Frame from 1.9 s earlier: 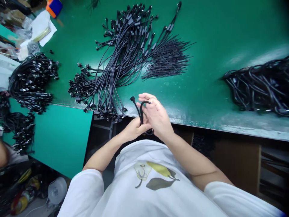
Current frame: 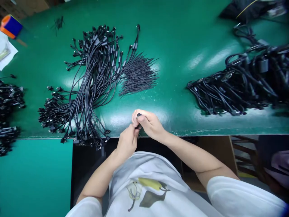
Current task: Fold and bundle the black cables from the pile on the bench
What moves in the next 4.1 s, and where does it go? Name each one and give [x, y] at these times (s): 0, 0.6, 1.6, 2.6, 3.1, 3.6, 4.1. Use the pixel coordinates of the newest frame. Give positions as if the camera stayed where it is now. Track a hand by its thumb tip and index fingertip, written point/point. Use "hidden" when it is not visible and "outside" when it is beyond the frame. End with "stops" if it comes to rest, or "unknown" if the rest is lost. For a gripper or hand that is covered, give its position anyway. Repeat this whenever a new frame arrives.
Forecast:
black cable with plugs: [139, 124] [118, 120] [125, 125] [127, 129] [118, 132] [124, 138] [124, 137]
black twist tie: hidden hidden hidden hidden [119, 135] [126, 139] [126, 138]
left hand: [139, 130]/[138, 131] [122, 122]/[123, 126] [128, 135]/[130, 135] [127, 142]/[131, 130] [118, 137]/[123, 131] [123, 143]/[131, 143] [122, 145]/[132, 150]
right hand: [140, 116]/[136, 123] [146, 83]/[148, 83] [124, 144]/[122, 143] [125, 140]/[131, 141] [120, 135]/[126, 138] [127, 142]/[131, 145] [127, 138]/[135, 144]

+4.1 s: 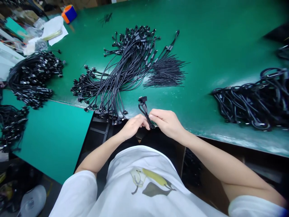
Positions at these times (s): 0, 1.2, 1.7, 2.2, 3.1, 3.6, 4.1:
black cable with plugs: [146, 114] [179, 98] hidden hidden hidden hidden hidden
black cable with plugs: hidden hidden hidden hidden [86, 37] [132, 97] [121, 87]
left hand: [145, 117]/[148, 128] [143, 110]/[144, 100] [104, 96]/[102, 90] [101, 95]/[102, 93] [65, 100]/[68, 106] [114, 112]/[124, 117] [86, 98]/[95, 99]
right hand: [149, 115]/[153, 123] [184, 106]/[183, 108] outside [167, 76]/[166, 76] [143, 28]/[150, 29] [145, 89]/[149, 88] [182, 91]/[178, 85]

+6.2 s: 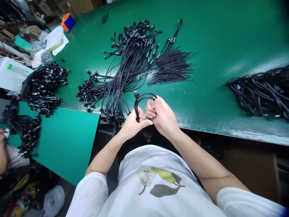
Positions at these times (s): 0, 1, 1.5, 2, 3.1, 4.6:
black cable with plugs: [142, 105] [155, 119] [161, 111] [163, 117] [152, 103] [161, 108]
left hand: [154, 120]/[142, 118] [145, 107]/[159, 118] [159, 115]/[158, 121] [166, 113]/[167, 122] [152, 104]/[156, 103] [153, 126]/[155, 122]
right hand: [157, 97]/[155, 108] [160, 91]/[154, 98] [161, 93]/[162, 98] [164, 89]/[157, 90] [158, 110]/[155, 113] [155, 117]/[158, 119]

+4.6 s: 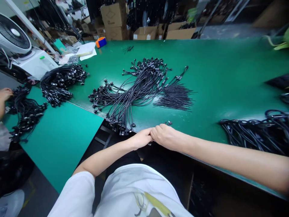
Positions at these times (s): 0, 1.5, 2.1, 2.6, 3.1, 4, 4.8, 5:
black cable with plugs: [163, 125] [152, 127] [158, 132] [158, 125] [164, 129] hidden hidden hidden
bunch of loose black cables: [132, 93] [132, 93] [132, 93] [132, 93] [132, 93] [132, 93] [131, 88] [131, 85]
left hand: [153, 140]/[156, 137] [155, 127]/[158, 125] [159, 128]/[159, 130] [159, 121]/[159, 123] [166, 129]/[167, 126] [128, 108]/[128, 101] [116, 107]/[113, 98] [112, 102]/[112, 95]
right hand: [157, 133]/[159, 136] [162, 131]/[163, 138] [160, 130]/[161, 140] [160, 132]/[161, 127] [171, 132]/[169, 134] [213, 125]/[202, 118] [144, 105]/[142, 106] [143, 105]/[141, 106]

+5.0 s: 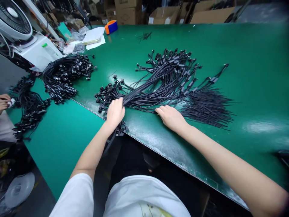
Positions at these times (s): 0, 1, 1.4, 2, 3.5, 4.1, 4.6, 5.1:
black cable with plugs: hidden [152, 79] [199, 79] [175, 108] [172, 124] [189, 153] [188, 157] [197, 170]
left hand: [122, 106]/[122, 97] [104, 114]/[102, 121] [113, 117]/[111, 126] [111, 134]/[112, 135] [148, 129]/[158, 129] [192, 165]/[185, 165] [195, 178]/[174, 168] [198, 182]/[183, 173]
right hand: [161, 112]/[157, 113] [217, 23]/[207, 35] unknown

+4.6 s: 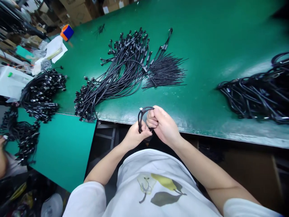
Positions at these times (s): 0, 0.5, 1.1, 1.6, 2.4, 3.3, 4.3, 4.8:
black cable with plugs: [144, 117] [148, 122] [148, 125] [152, 119] [145, 109] [156, 111] [136, 115] [136, 135]
black twist tie: hidden hidden hidden hidden hidden hidden [137, 117] [138, 135]
left hand: [150, 128]/[142, 130] [156, 131]/[151, 131] [147, 119]/[154, 126] [154, 114]/[156, 126] [148, 110]/[147, 118] [147, 122]/[152, 124] [137, 116]/[140, 117] [136, 121]/[144, 123]
right hand: [154, 107]/[154, 117] [156, 104]/[141, 103] [150, 96]/[147, 107] [153, 89]/[151, 101] [173, 74]/[172, 77] [147, 125]/[149, 126] [139, 119]/[144, 123] [141, 131]/[146, 136]

